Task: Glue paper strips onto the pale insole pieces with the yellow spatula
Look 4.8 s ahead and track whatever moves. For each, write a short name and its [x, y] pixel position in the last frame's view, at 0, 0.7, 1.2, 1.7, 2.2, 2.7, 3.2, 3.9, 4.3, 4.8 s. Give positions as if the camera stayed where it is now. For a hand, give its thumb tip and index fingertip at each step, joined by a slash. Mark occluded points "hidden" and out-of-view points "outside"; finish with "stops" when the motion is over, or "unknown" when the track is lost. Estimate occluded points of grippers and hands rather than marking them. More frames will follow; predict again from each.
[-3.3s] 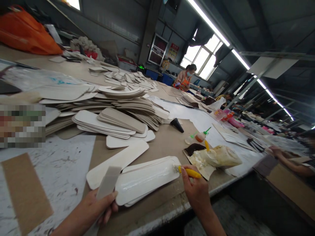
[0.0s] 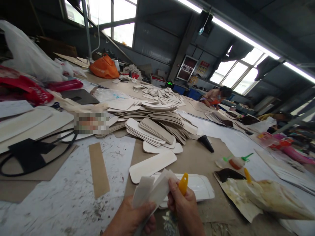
yellow glue spatula brush: [181, 190] [194, 200] [211, 202] [172, 182] [168, 182] [210, 188] [205, 186] [214, 185] [227, 195] [218, 194]
bunch of translucent paper strips: [147, 199] [157, 204] [132, 194] [141, 188] [147, 184] [147, 179] [147, 180] [147, 179] [144, 185] [128, 187]
pale rounded insole piece: [192, 187] [192, 187] [192, 187] [192, 187] [192, 187] [192, 187] [192, 187] [193, 185] [190, 187] [172, 190]
translucent paper strip: hidden [184, 182] [195, 202] [182, 195] [180, 194] [177, 187] [177, 189] [179, 189] [183, 190] [172, 191]
left hand: [159, 200]/[154, 217] [163, 209]/[160, 226] [148, 190]/[142, 199] [154, 180]/[147, 192] [160, 182]/[151, 194] [159, 183]/[146, 197] [157, 185]/[144, 201] [157, 186]/[144, 202] [158, 185]/[147, 197] [143, 188]/[136, 197]
right hand: [170, 177]/[171, 193] [182, 184]/[181, 192] [199, 198]/[201, 207] [167, 186]/[171, 191] [166, 186]/[168, 189] [207, 188]/[207, 191] [203, 186]/[204, 189] [212, 185]/[212, 189] [210, 188]/[216, 201] [202, 189]/[205, 199]

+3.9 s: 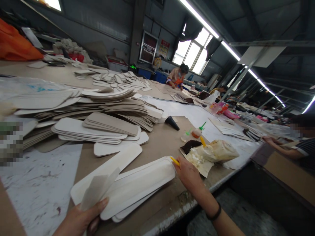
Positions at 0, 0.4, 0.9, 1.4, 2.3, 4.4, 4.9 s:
yellow glue spatula brush: [177, 163] [185, 169] [177, 174] [158, 154] [175, 170] [176, 189] [150, 200]
bunch of translucent paper strips: [95, 193] [77, 213] [38, 235] [18, 221] [63, 208] hidden [105, 222]
pale rounded insole piece: [139, 187] [140, 189] [128, 197] [107, 188] [104, 169] stops
translucent paper strip: [139, 186] [143, 187] [132, 193] [110, 186] [104, 168] stops
left hand: [110, 196]/[92, 226] [100, 202]/[89, 224] [69, 224]/outside [50, 212]/outside [91, 203]/[89, 209] unknown
right hand: [175, 163]/[175, 166] [171, 169]/[178, 178] [161, 176]/[167, 182] [148, 152]/[151, 163] [175, 155]/[166, 169] [167, 182]/[164, 199] [126, 204]/[133, 204]

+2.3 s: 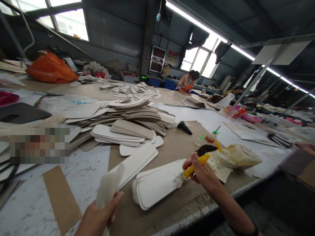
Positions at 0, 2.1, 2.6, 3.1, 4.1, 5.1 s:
yellow glue spatula brush: [193, 168] [195, 183] [173, 191] [207, 187] [154, 178] [189, 170]
bunch of translucent paper strips: [106, 193] hidden [140, 203] [135, 200] [127, 194] [132, 187]
translucent paper strip: hidden hidden [154, 185] [181, 213] [164, 186] [161, 182]
right hand: [192, 154]/[184, 168] [188, 176]/[185, 192] [155, 191]/[159, 195] [189, 183]/[190, 187] [153, 185]/[156, 186] [186, 171]/[187, 173]

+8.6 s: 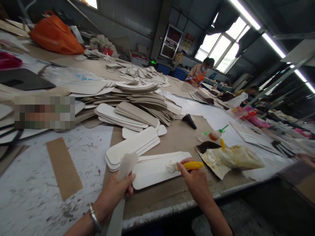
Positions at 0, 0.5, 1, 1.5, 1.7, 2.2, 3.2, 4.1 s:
yellow glue spatula brush: [188, 166] [194, 166] [182, 169] [203, 161] [207, 163] [152, 175] [198, 174] [145, 165]
bunch of translucent paper strips: [124, 178] [125, 173] [125, 176] [125, 172] [125, 173] [129, 180] [115, 189] [126, 174]
translucent paper strip: hidden hidden hidden hidden hidden hidden [175, 208] [168, 181]
left hand: [138, 173]/[133, 182] [140, 172]/[134, 179] [138, 173]/[133, 190] [138, 172]/[133, 185] [138, 171]/[133, 181] [143, 187]/[141, 187] [135, 194]/[126, 201] [137, 174]/[132, 185]
right hand: [179, 163]/[181, 166] [187, 161]/[187, 165] [170, 166]/[172, 169] [193, 156]/[196, 160] [198, 157]/[200, 162] [135, 178]/[141, 182] [180, 171]/[182, 177] [145, 173]/[149, 171]

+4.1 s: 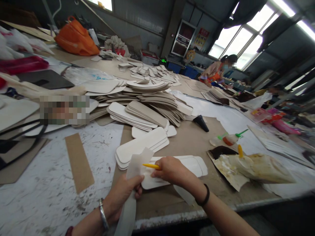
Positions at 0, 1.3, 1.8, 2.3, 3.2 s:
yellow glue spatula brush: [154, 167] [198, 164] [194, 164] [210, 169] [206, 168]
bunch of translucent paper strips: [135, 174] [140, 170] [139, 170] [136, 172] [88, 182]
pale rounded insole piece: [170, 173] [170, 173] [170, 173] [172, 176] [150, 178]
translucent paper strip: [177, 187] [165, 172] [162, 174] [165, 172] [155, 168]
left hand: [146, 176]/[140, 187] [150, 175]/[138, 186] [150, 176]/[138, 187] [148, 177]/[138, 186] [103, 185]/[97, 193]
right hand: [153, 175]/[157, 173] [195, 169]/[197, 169] [192, 169]/[195, 168] [204, 168]/[204, 176] [188, 165]/[193, 171]

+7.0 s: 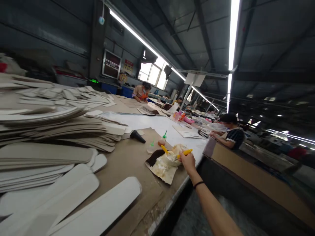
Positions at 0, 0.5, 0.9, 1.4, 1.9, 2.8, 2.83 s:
yellow glue spatula brush: [184, 153] [138, 196] [89, 228] [122, 199] [124, 203] [131, 195] [130, 196]
right hand: [181, 151]/[182, 154] [133, 196]/[136, 192] [73, 232]/[85, 226] [112, 201]/[120, 199] [113, 207]/[117, 204] [124, 196]/[128, 194] [122, 197]/[126, 196]

